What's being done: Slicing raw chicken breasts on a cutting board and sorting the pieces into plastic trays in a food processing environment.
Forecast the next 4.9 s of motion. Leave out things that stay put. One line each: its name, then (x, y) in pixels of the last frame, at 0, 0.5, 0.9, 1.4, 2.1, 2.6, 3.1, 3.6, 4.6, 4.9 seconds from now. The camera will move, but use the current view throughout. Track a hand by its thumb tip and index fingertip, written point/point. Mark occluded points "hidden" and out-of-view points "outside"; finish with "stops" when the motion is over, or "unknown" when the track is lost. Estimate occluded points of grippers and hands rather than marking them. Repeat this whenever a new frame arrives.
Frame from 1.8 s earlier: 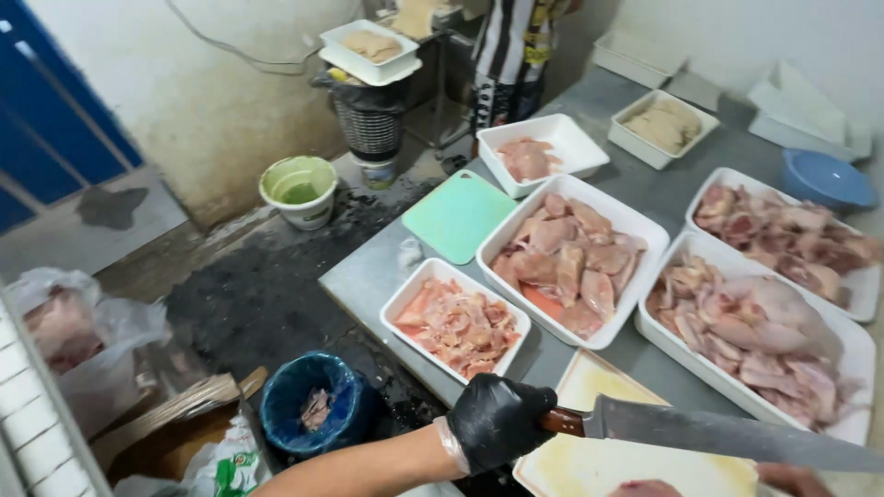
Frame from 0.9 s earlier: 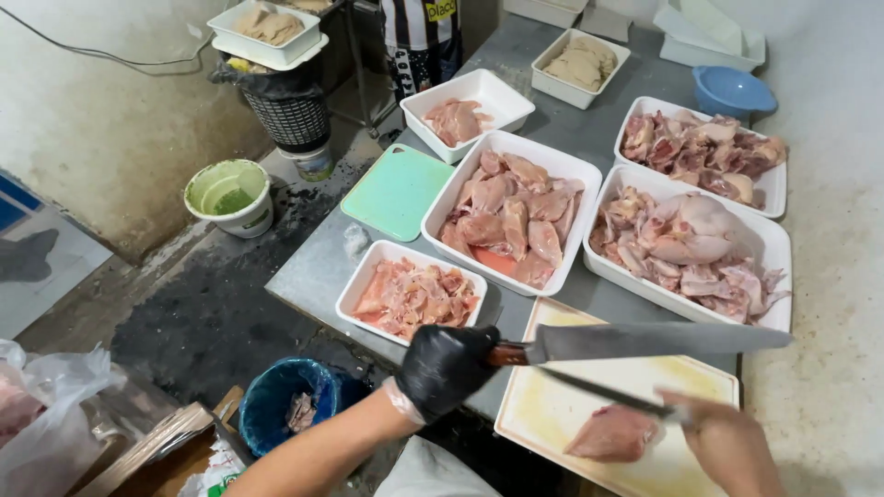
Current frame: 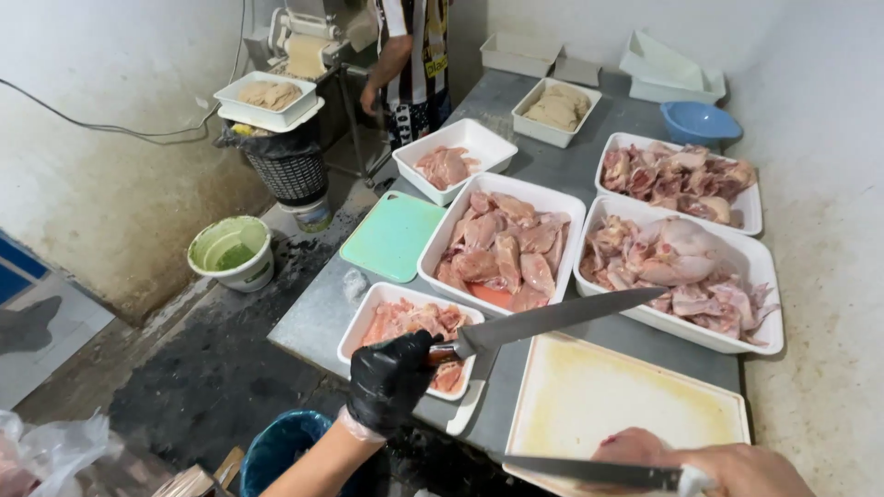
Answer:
large knife with wooden handle: (539, 322) (630, 396) (599, 377) (612, 379) (648, 374) (581, 372) (617, 377) (574, 326) (598, 394) (576, 376)
large knife with white handle: (628, 476) (661, 421) (682, 368) (659, 435) (862, 453) (655, 399) (647, 437) (645, 448) (805, 459) (626, 426)
left hand: (456, 351)/(450, 356) (509, 404)/(491, 412) (471, 370)/(477, 354) (507, 393)/(494, 396) (504, 376)/(494, 388) (481, 372)/(478, 369) (503, 390)/(489, 400) (474, 344)/(481, 330) (484, 391)/(472, 385) (488, 397)/(477, 391)
right hand: (685, 429)/(673, 395) (719, 414)/(710, 383) (689, 422)/(671, 385) (747, 413)/(722, 397) (768, 399)/(767, 390) (694, 454)/(670, 419) (744, 429)/(720, 400) (699, 489)/(677, 479) (696, 418)/(699, 416) (683, 456)/(670, 423)

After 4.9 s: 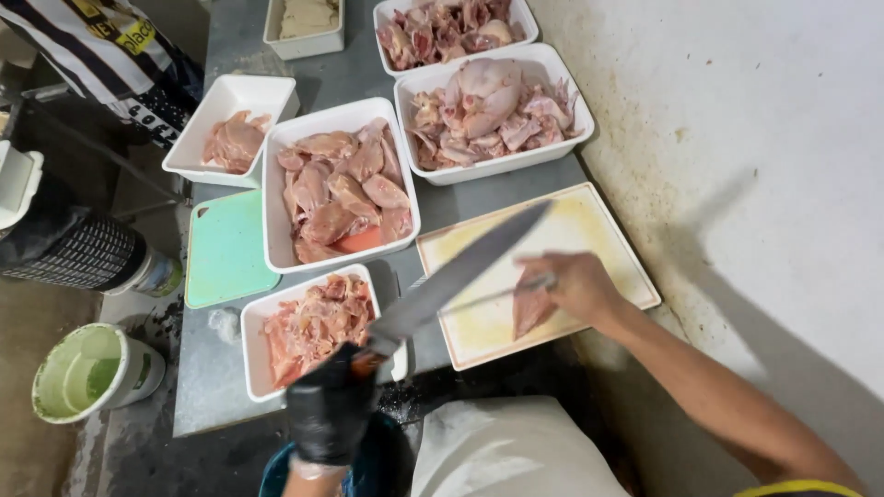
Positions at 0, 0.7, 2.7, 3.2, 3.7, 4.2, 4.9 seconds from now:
large knife with wooden handle: (445, 283) (463, 294) (476, 248) (483, 258) (516, 267) (510, 259) (444, 260)
large knife with white handle: (508, 291) (630, 272) (544, 257) (528, 273) (620, 222) (662, 229) (491, 245)
left hand: (385, 357)/(371, 361) (388, 362)/(376, 350) (381, 342)/(383, 348) (378, 363)/(376, 362) (405, 339)/(389, 357) (399, 351)/(388, 339) (359, 326)/(347, 315)
right hand: (559, 282)/(536, 265) (530, 303)/(538, 239) (573, 225)/(575, 238) (562, 252)/(557, 231) (570, 211)/(568, 200) (556, 212)/(562, 213) (530, 269)/(513, 263)

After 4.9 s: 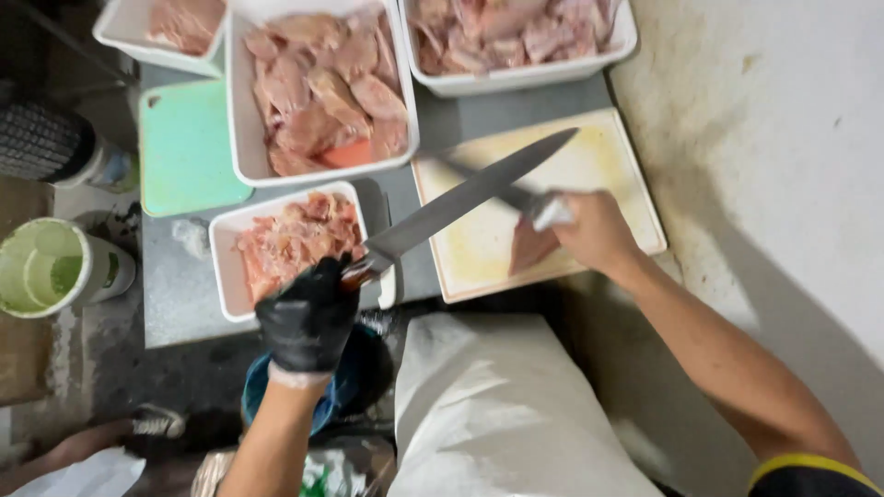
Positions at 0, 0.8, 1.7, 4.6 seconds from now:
large knife with wooden handle: (453, 204) (432, 223) stops
large knife with white handle: (511, 195) (596, 274) (581, 234) (575, 278)
left hand: (353, 278)/(339, 265) (456, 274)/(452, 244) (547, 236)/(553, 210) unknown
right hand: (552, 228)/(534, 218) (611, 304)/(609, 315) (589, 252)/(595, 268) (590, 298)/(602, 320)

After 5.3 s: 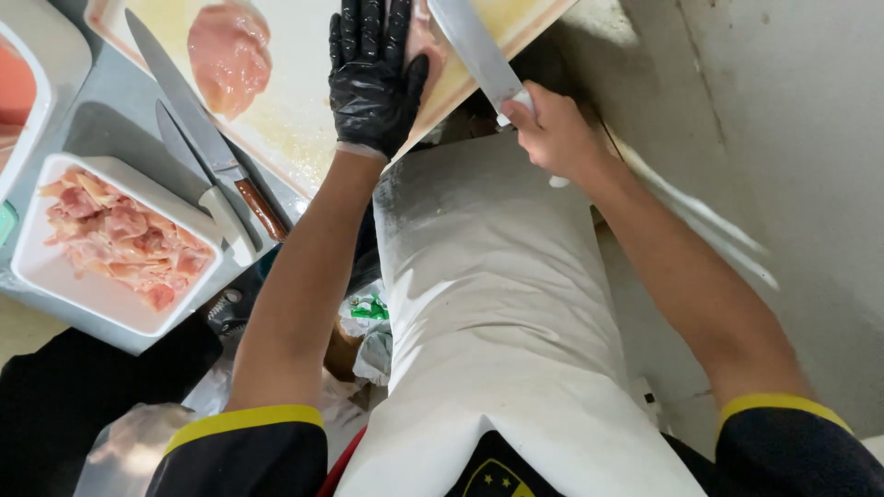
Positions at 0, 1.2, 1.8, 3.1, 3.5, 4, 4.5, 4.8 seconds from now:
large knife with white handle: (486, 62) (446, 88) (482, 138) (457, 191) (476, 183) (401, 99) (420, 213) (503, 115)
thin chicken slice: hidden hidden hidden hidden hidden hidden (214, 101) (215, 63)
left hand: (424, 52)/outside (415, 86)/(401, 42) (431, 100)/(422, 63) unknown
right hand: (501, 103)/(523, 125) (446, 105)/(466, 110) (501, 165)/(522, 175) (488, 219)/(514, 230) (516, 210)/(543, 218) (415, 121)/(437, 137) (465, 237)/(496, 236) (519, 161)/(527, 181)

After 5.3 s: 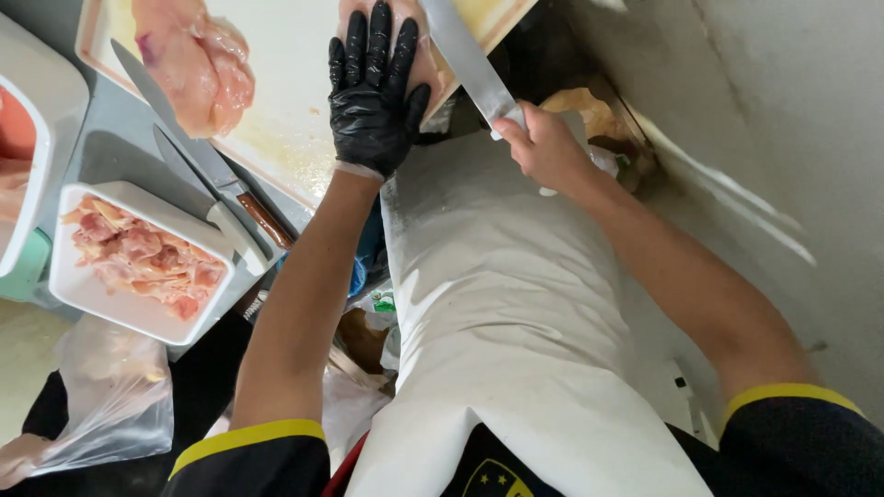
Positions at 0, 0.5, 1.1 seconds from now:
large knife with white handle: (479, 80) (472, 107) (459, 117)
right hand: (502, 122)/(508, 137) (497, 144)/(530, 157) (469, 140)/(498, 150)

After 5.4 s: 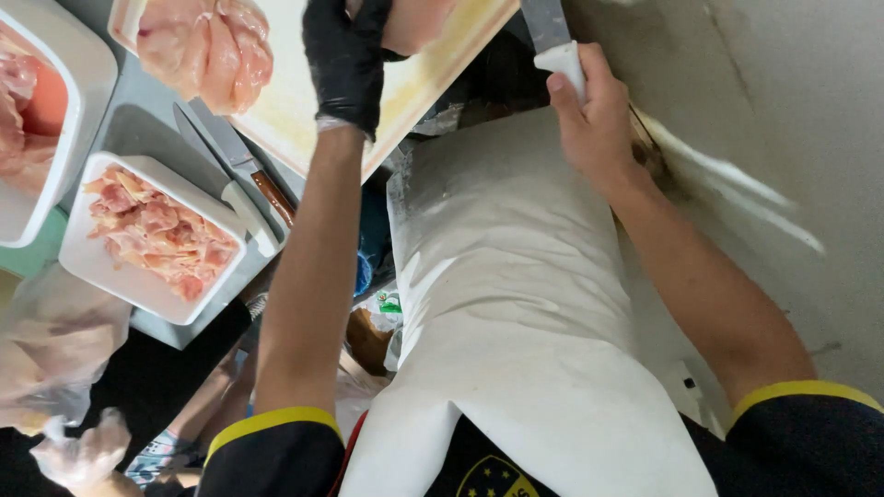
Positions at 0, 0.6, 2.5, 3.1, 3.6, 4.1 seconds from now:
large knife with white handle: (547, 30) (492, 28) (448, 98) (489, 84) (425, 99) (490, 38)
raw chicken breast: (414, 22) outside stops
thin chicken slice: hidden hidden hidden (372, 52) (348, 30) (208, 46)
right hand: (554, 80)/(552, 74) (518, 72)/(532, 83) (467, 136)/(481, 153) (522, 132)/(544, 148) (462, 152)/(478, 166) (521, 103)/(528, 124)

